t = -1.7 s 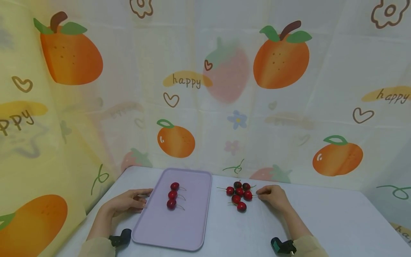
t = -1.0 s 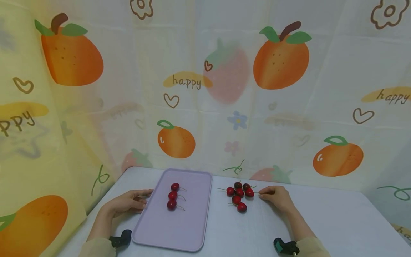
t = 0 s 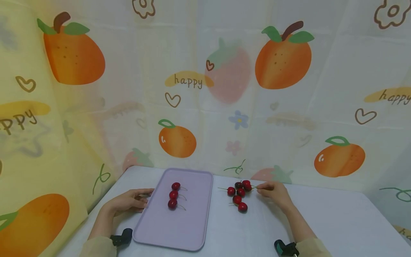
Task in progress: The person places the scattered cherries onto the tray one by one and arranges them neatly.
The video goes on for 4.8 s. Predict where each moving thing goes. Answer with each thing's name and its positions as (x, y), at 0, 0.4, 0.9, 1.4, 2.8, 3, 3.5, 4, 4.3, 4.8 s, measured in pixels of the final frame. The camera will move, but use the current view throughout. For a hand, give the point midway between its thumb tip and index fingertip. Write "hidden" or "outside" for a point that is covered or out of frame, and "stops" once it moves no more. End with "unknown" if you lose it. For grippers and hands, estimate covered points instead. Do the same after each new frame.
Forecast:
bright red cherry: (247, 185) (239, 184) (225, 186) (207, 189) (167, 205) (166, 208) (165, 212) stops
right hand: (253, 189) (247, 188) (233, 189) (216, 193) (177, 206) (176, 209) (174, 214) stops

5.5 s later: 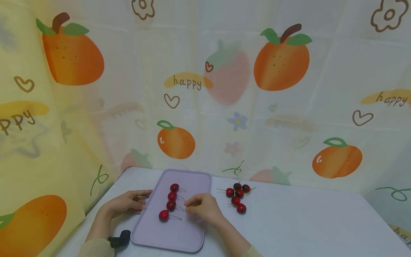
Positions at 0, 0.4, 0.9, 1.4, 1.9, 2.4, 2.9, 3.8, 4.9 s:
dark red cherry: (246, 188) (246, 188) (246, 188) (246, 188) (246, 188) (246, 189) (245, 188) (247, 185) (238, 178)
right hand: (182, 206) (208, 196) (236, 186) (252, 181) (253, 183) (252, 189) (251, 192) (253, 189) (245, 181)

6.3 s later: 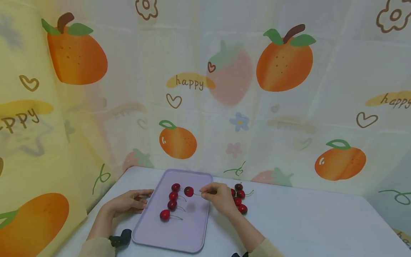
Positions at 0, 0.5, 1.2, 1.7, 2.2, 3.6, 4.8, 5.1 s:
dark red cherry: (189, 191) (175, 198) (160, 214) (160, 226) stops
right hand: (198, 192) (184, 198) (171, 212) (172, 220) (172, 224) (182, 208) (227, 186) (238, 182)

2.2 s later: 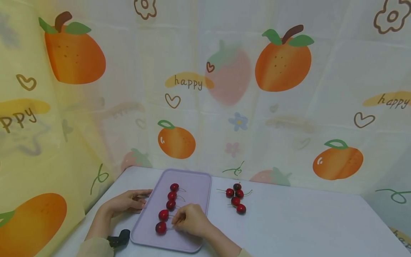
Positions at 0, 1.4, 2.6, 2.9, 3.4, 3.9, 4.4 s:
right hand: (171, 224) (181, 208) (226, 185) (237, 182) (249, 181) (251, 185) (248, 189)

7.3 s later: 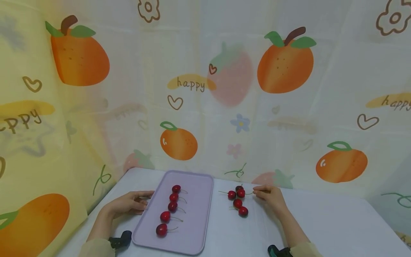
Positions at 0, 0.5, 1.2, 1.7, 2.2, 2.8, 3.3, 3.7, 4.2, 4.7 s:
red cherry: (241, 193) (239, 190) (231, 187) (221, 185) (209, 188) (197, 191) (194, 190) stops
right hand: (251, 190) (249, 186) (240, 184) (231, 181) (218, 184) (206, 186) (203, 185) (202, 187) stops

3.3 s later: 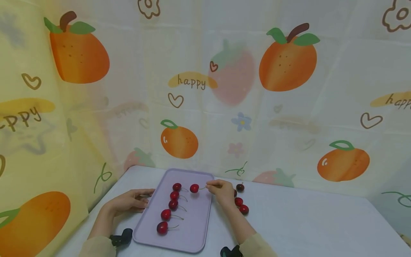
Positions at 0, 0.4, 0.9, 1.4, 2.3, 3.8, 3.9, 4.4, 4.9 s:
right hand: (204, 184) (203, 185) (202, 187) (203, 187) (203, 186) (217, 178) (221, 176) (239, 172) (242, 176)

